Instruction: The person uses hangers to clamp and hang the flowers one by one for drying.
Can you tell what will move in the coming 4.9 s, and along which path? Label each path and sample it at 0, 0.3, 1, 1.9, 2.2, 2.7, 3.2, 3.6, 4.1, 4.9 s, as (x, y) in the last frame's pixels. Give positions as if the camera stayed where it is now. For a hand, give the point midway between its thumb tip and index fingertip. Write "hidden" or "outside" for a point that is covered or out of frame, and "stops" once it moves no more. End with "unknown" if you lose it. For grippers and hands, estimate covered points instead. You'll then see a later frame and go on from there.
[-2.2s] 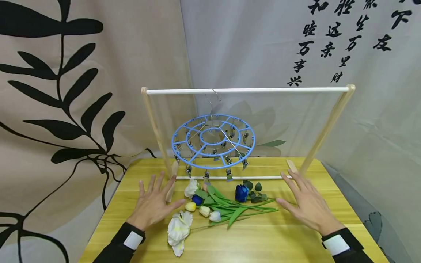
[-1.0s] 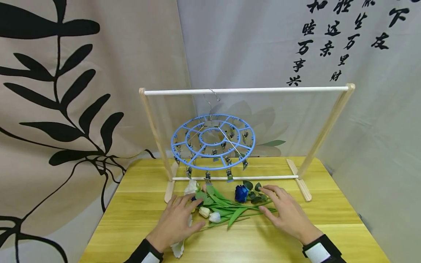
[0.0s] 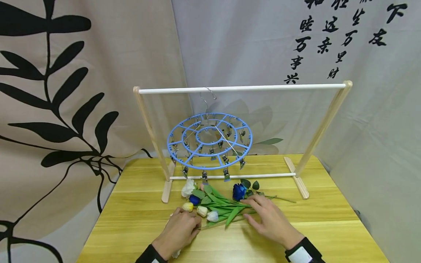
large white flower with thin stem: (176, 251) (205, 227) (208, 217) (212, 212) (216, 208) (221, 202) (220, 212) (229, 212) (229, 210) (236, 205)
left hand: (196, 230) (197, 230) (201, 221) (207, 211) (210, 207) (212, 203) (219, 200) (224, 199) (225, 198) (222, 182)
right hand: (240, 208) (236, 213) (232, 219) (240, 206) (243, 199) (253, 178) (247, 177) (231, 191) (231, 190) (240, 184)

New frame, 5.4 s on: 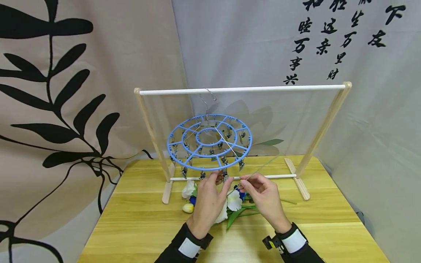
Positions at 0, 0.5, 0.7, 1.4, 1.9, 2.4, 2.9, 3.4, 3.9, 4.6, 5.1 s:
large white flower with thin stem: (230, 202) (227, 201) (225, 200) (220, 199) (220, 195) (219, 194) (218, 196) (218, 198) (218, 199) (212, 201) (204, 200)
left hand: (227, 174) (228, 172) (227, 172) (222, 172) (221, 172) (220, 172) (220, 173) (221, 179) (218, 190) (211, 192) (204, 192)
right hand: (239, 181) (238, 179) (237, 179) (235, 180) (231, 182) (230, 182) (229, 182) (230, 183) (229, 184) (229, 186) (229, 191)

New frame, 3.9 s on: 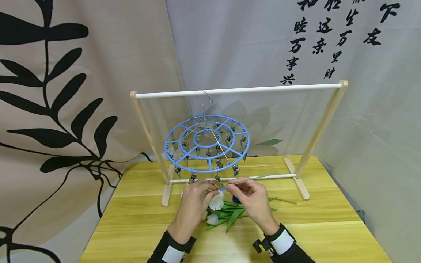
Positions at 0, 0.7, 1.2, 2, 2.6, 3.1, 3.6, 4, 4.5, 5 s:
large white flower with thin stem: (216, 201) (210, 203) (202, 201) (188, 192) (177, 185) (174, 182) (175, 175) (172, 172) stops
left hand: (216, 192) (209, 193) (202, 193) (188, 187) (178, 183) (173, 179) (173, 178) (174, 183) (188, 199) (206, 209)
right hand: (227, 185) (227, 187) (227, 192) (232, 196) (235, 197) (237, 200) (238, 203) (239, 205) (241, 207) (242, 208)

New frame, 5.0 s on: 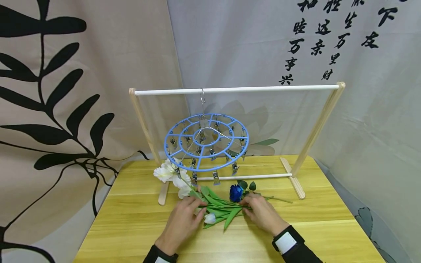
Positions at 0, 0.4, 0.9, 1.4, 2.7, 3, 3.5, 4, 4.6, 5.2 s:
yellow tulip: hidden hidden hidden (221, 203) (217, 198) (217, 196) stops
left hand: (203, 208) (208, 209) (212, 206) (212, 204) (208, 201) (206, 199) (205, 200) (207, 200) (208, 201) (209, 197)
right hand: (239, 207) (239, 208) (240, 205) (243, 199) (249, 190) (245, 189) (236, 198) (234, 186) (232, 184) (237, 180)

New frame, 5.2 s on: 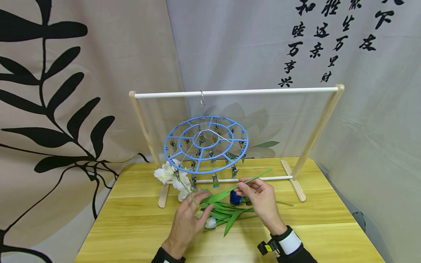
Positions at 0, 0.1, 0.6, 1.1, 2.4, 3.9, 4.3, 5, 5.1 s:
left hand: (209, 200) (209, 197) (211, 188) (215, 180) (217, 179) (210, 177) stops
right hand: (237, 183) (237, 182) (237, 183) (234, 184) (231, 185) (222, 187) stops

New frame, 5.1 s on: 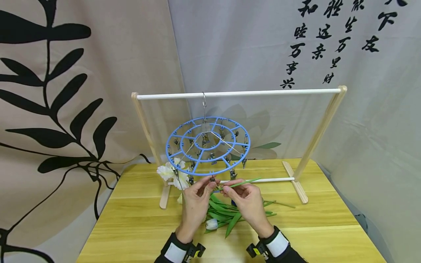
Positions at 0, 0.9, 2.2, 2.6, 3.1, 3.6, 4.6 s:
yellow tulip: (216, 191) (216, 191) (199, 186) (192, 185) (182, 180) (179, 170) (172, 174)
left hand: (213, 179) (214, 179) (194, 175) (186, 171) (179, 161) (174, 157) (167, 170)
right hand: (222, 187) (223, 189) (235, 198) (238, 201) (239, 203) (238, 203) (241, 208)

